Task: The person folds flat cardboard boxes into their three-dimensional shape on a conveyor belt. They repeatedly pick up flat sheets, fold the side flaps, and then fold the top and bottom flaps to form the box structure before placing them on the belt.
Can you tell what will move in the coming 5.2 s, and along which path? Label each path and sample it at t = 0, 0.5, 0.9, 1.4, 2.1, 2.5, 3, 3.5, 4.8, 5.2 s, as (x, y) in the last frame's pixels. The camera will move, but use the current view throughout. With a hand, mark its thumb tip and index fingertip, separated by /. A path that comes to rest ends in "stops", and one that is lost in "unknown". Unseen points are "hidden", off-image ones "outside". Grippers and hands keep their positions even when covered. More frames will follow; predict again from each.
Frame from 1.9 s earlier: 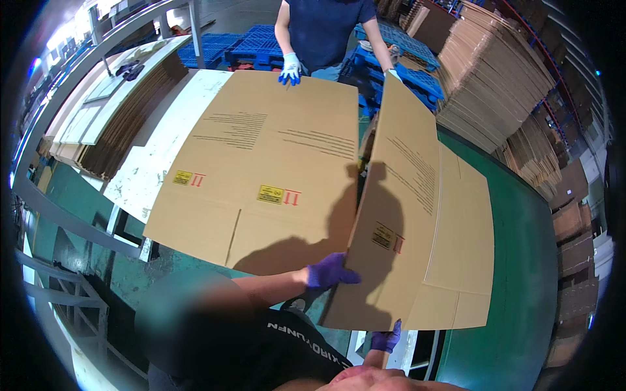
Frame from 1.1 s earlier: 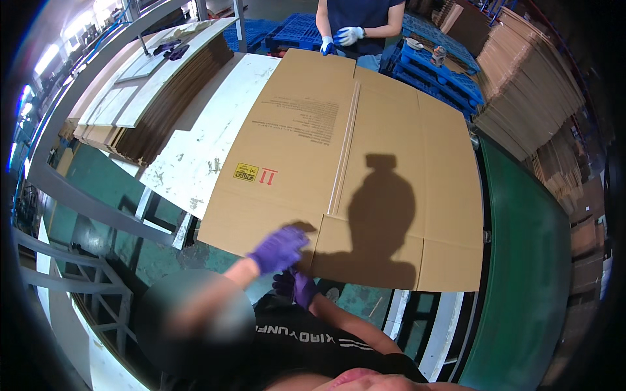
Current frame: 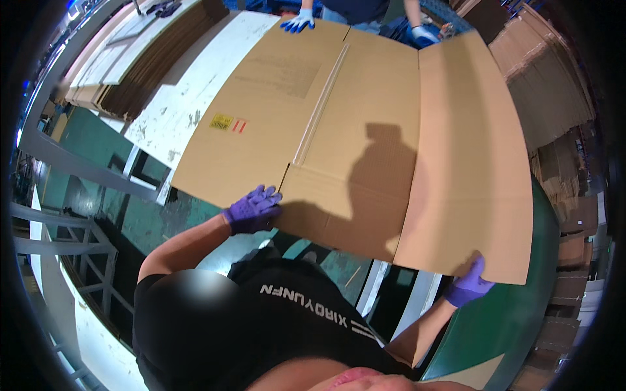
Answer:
flat printed cardboard box: (352, 147) (306, 125) (308, 124) (312, 130) (321, 127) (320, 122) (312, 126) (308, 114) (295, 113) (295, 113)
flat printed cardboard box: (474, 376) (474, 376) (474, 376) (474, 376) (474, 376) (474, 376) (474, 376) (474, 376) (487, 237) (464, 208)
left hand: (270, 225)/(277, 213) (274, 227)/(280, 209) (276, 225)/(283, 202) (271, 235)/(279, 210) (261, 241)/(274, 235) (260, 243)/(274, 236) (265, 237)/(277, 226) (261, 224)/(267, 212) (432, 269)/(430, 262) (376, 230)/(388, 215)
right hand: (481, 258)/(489, 254) (313, 229)/(313, 216) (320, 233)/(327, 210) (423, 173)/(417, 175) (432, 191)/(429, 208) (427, 189)/(427, 204) (413, 177)/(409, 194) (445, 242)/(456, 242) (437, 305)/(433, 293) (427, 293)/(422, 279)

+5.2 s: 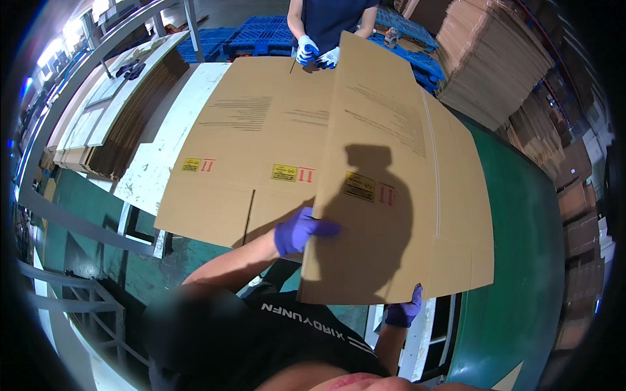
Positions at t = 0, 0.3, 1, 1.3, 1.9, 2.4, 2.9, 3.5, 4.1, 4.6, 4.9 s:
flat printed cardboard box: (401, 186) (345, 181) (309, 156) (305, 157) (336, 169) (269, 165) (268, 161) (278, 189) (274, 206) (274, 190) (276, 167)
left hand: (337, 231)/(349, 217) (244, 231)/(255, 221) (243, 252)/(251, 240) (243, 254)/(251, 242) (248, 253)/(255, 240) (250, 253)/(251, 235) (249, 257)/(253, 236) (253, 258)/(258, 238) (249, 264)/(263, 267) (252, 266)/(263, 260) (257, 253)/(262, 240)
right hand: (420, 286)/(412, 274) (366, 291)/(364, 278) (228, 249)/(224, 258) (383, 278)/(374, 273) (493, 244)/(510, 239) (283, 249)/(282, 243) (313, 226)/(325, 207) (392, 172)/(388, 178) (401, 184)/(408, 201) (383, 181)/(392, 194) (374, 176)/(378, 191)

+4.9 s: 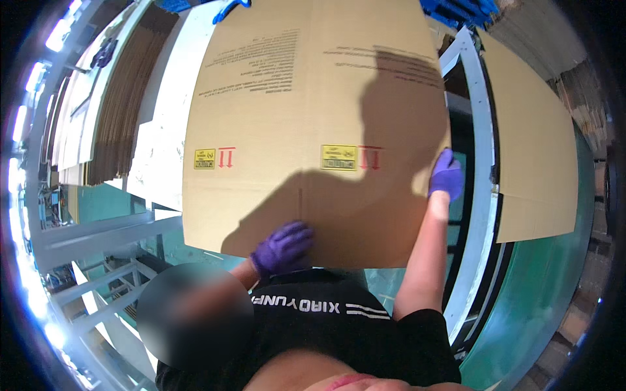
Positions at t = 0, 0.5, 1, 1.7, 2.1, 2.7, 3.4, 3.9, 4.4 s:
flat printed cardboard box: (313, 127) (310, 106) (313, 105) (313, 105) (313, 105) hidden hidden hidden hidden
flat printed cardboard box: (533, 147) (535, 155) (560, 188) (519, 191) (462, 168) (346, 144) (368, 153) (297, 154) (311, 139)
left hand: (305, 258)/(310, 243) (290, 250)/(294, 236) (436, 240)/(446, 224) (474, 263)/(478, 245) (340, 245)/(357, 206) (295, 263)/(300, 246) (293, 258)/(296, 251) (299, 264)/(301, 248) (294, 264)/(301, 246)
right hand: (446, 148)/(447, 163) (497, 236)/(510, 230) (518, 253)/(530, 244) (481, 274)/(478, 261) (454, 279)/(446, 260) (281, 250)/(275, 258) (520, 256)/(526, 250) (354, 256)/(354, 248) (450, 189)/(465, 179)

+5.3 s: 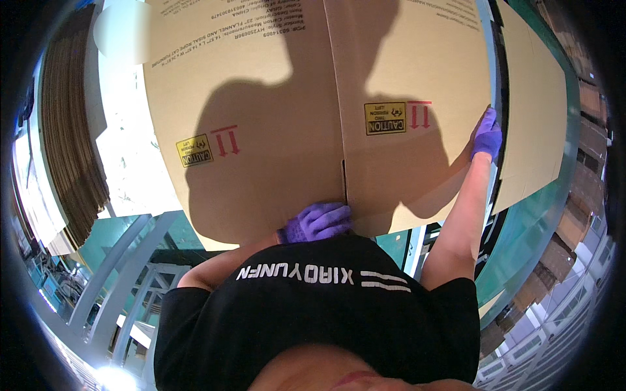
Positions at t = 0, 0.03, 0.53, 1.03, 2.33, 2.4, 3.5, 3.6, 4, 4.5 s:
flat printed cardboard box: (333, 103) (333, 103) (360, 72) (383, 36) (306, 104) (306, 104) hidden hidden hidden hidden
flat printed cardboard box: (533, 112) (533, 112) (533, 112) (550, 102) (524, 79) (527, 95) (424, 153) (418, 149) (424, 111) (380, 170)
left hand: (338, 237)/(351, 223) (338, 236)/(351, 222) (330, 220)/(337, 212) (332, 218)/(324, 210) (349, 213)/(338, 205) (350, 212)/(338, 201) (343, 228)/(346, 214) (342, 225)/(344, 214) (339, 220)/(343, 213) (349, 224)/(351, 213)
right hand: (489, 108)/(485, 116) (489, 108)/(485, 116) (480, 112)/(472, 107) (496, 140)/(505, 130) (524, 165)/(517, 148) (517, 175)/(509, 159) (415, 221)/(407, 211) (489, 202)/(488, 193) (531, 178)/(535, 174) (400, 221)/(401, 217)

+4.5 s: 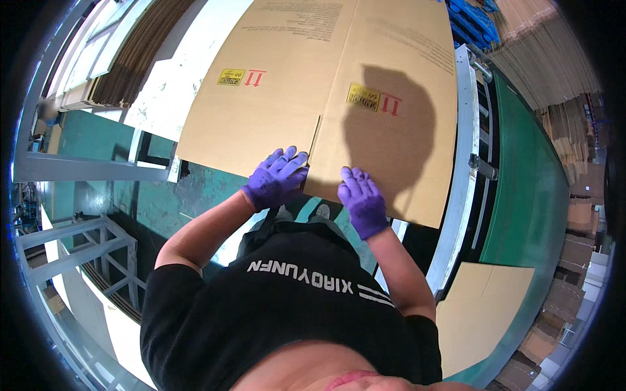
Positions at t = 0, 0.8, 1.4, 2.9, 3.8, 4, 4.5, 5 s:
flat printed cardboard box: (333, 88) (322, 91) (325, 92) (383, 76) (471, 122) (471, 122) (471, 122) hidden
flat printed cardboard box: (479, 313) (479, 313) (479, 313) (519, 157) (514, 210) (503, 194) (449, 120) (354, 80)
left hand: (301, 185)/(306, 168) (293, 194)/(307, 172) (286, 193)/(299, 188) (266, 197)/(277, 166) (475, 221)/(473, 216) (470, 215)/(469, 207) (334, 122)/(342, 98) (287, 176)/(298, 160)
right hand: (347, 192)/(348, 186) (458, 143)/(452, 145) (468, 148)/(467, 165) (469, 207)/(481, 202) (475, 273)/(474, 267) (457, 257)/(454, 245) (417, 239)/(410, 223) (278, 183)/(267, 195)

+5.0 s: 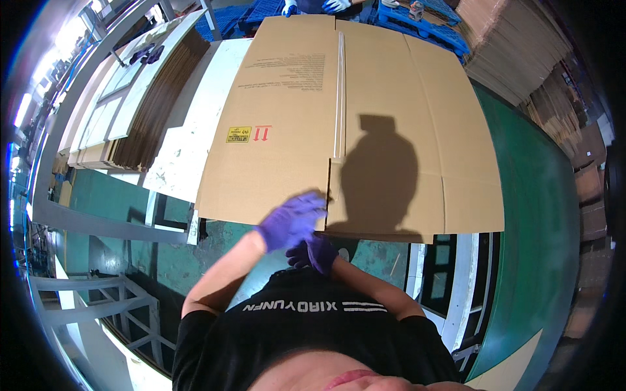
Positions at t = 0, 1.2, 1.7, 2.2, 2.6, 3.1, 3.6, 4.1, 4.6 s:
flat printed cardboard box: (352, 132) (332, 138) (328, 131) (334, 134) (301, 95) (332, 121) (332, 121) (332, 121) hidden
flat printed cardboard box: (509, 367) (509, 367) (509, 367) (509, 367) (512, 225) (549, 215) (517, 206) (494, 189) (366, 141)
left hand: (309, 223)/(317, 207) (319, 230)/(318, 219) (319, 224)/(322, 206) (304, 227)/(309, 205) (286, 225)/(284, 208) (428, 207)/(437, 183) (478, 238)/(478, 231) (380, 173)/(384, 156) (312, 219)/(322, 206)
right hand: (301, 231)/(292, 243) (372, 223)/(364, 211) (366, 224)/(363, 212) (455, 245)/(467, 236) (473, 313)/(481, 306) (515, 257)/(522, 251) (485, 275)/(480, 267) (467, 250)/(459, 237) (313, 233)/(303, 235)

